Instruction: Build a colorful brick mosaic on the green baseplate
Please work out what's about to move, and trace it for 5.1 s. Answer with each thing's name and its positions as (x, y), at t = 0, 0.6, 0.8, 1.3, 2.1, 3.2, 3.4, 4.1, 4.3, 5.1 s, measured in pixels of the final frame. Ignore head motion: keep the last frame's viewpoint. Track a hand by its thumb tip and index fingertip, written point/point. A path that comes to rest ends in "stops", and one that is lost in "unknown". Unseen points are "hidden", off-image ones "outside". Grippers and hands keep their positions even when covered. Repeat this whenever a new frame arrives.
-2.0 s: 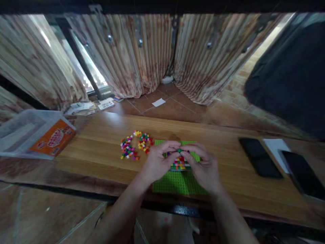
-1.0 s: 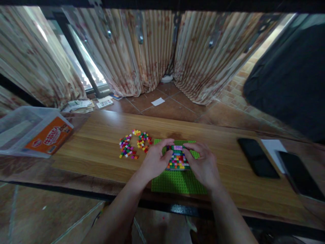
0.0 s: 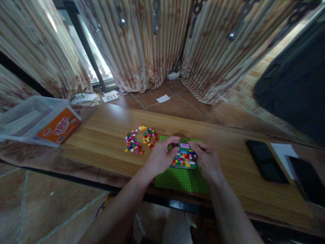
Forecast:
small green brick: hidden hidden hidden hidden hidden (186, 144) (188, 143) (188, 147) (192, 149) (187, 149)
left hand: (177, 148)/(181, 141) (177, 148)/(182, 142) (177, 148)/(181, 141) (144, 133)/(148, 130) (144, 135)/(147, 136) (182, 150)/(189, 146) (183, 149)/(189, 142) (187, 148)/(188, 142) (178, 143)/(180, 138) (173, 141)/(176, 137)
right hand: (189, 142)/(187, 144) (188, 142)/(186, 144) (188, 141)/(185, 145) (198, 137)/(187, 143) (192, 139)/(186, 144) (198, 142)/(196, 140) (193, 149)/(191, 145) (191, 153)/(186, 149) (193, 151)/(189, 149) (188, 149)/(187, 150)

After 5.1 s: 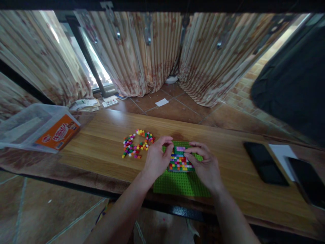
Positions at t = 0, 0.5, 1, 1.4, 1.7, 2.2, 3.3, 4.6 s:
left hand: (171, 145)/(174, 141) (171, 148)/(175, 142) (154, 143)/(158, 138) (139, 142)/(143, 142) (138, 143)/(144, 141) (139, 146)/(143, 147) (139, 146)/(143, 145) (181, 152)/(180, 156)
right hand: (185, 153)/(184, 153) (183, 153)/(185, 148) (200, 146)/(198, 145) (194, 147)/(192, 147) (194, 147)/(191, 147) (194, 147)/(191, 148) (193, 148)/(191, 148) (181, 155)/(176, 152)

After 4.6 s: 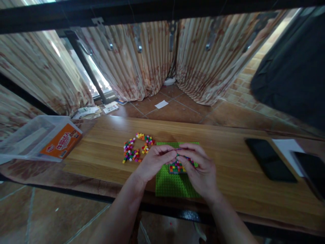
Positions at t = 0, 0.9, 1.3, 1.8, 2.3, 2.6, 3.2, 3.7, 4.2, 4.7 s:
small green brick: (177, 155) (187, 154) (187, 154) hidden hidden hidden hidden hidden hidden hidden
left hand: (179, 154)/(179, 158) (174, 151)/(175, 147) (176, 152)/(179, 150) (177, 151)/(179, 151) (172, 146)/(177, 149) (177, 150)/(180, 151) (152, 144)/(157, 143) (148, 152)/(152, 151) (151, 150)/(153, 151) (166, 151)/(169, 152)
right hand: (180, 157)/(174, 154) (188, 154)/(186, 154) (186, 155)/(187, 149) (185, 154)/(187, 149) (190, 146)/(186, 148) (185, 150)/(184, 150) stops

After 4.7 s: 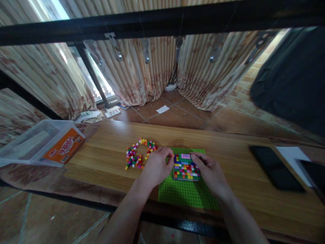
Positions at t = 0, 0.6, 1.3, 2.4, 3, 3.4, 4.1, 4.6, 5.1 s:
small green brick: (172, 156) (177, 156) stops
left hand: (170, 158)/(173, 159) (173, 157)/(179, 159) (178, 154)/(179, 158) (178, 155)/(182, 155) (179, 153)/(182, 156) (179, 154)/(183, 157) (145, 159)/(148, 161) (147, 157)/(150, 158) (170, 157)/(174, 157)

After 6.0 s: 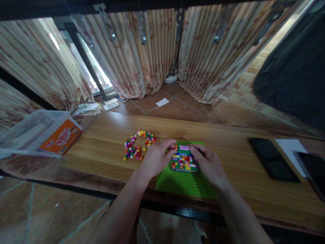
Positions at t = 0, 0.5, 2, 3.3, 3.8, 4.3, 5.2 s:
left hand: (175, 151)/(178, 144) (176, 149)/(177, 151) (178, 145)/(181, 147) (151, 153)/(154, 156) (174, 150)/(178, 153) (175, 151)/(179, 149) (178, 148)/(178, 145)

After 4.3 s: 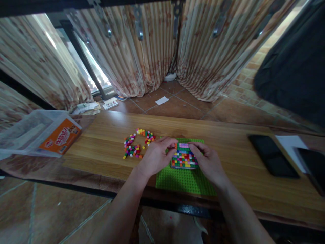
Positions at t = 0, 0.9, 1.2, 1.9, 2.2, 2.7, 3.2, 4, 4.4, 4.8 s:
small red brick: hidden hidden hidden hidden (139, 155) (154, 149) (173, 150) (177, 151) (177, 151) hidden
left hand: (174, 149)/(178, 146) (177, 146)/(177, 142) (178, 146)/(177, 144) (150, 150)/(151, 148) (139, 160)/(142, 161) (152, 150)/(155, 153) (172, 152)/(175, 151) (177, 151)/(178, 157) (177, 151)/(178, 156) (174, 152)/(177, 148)

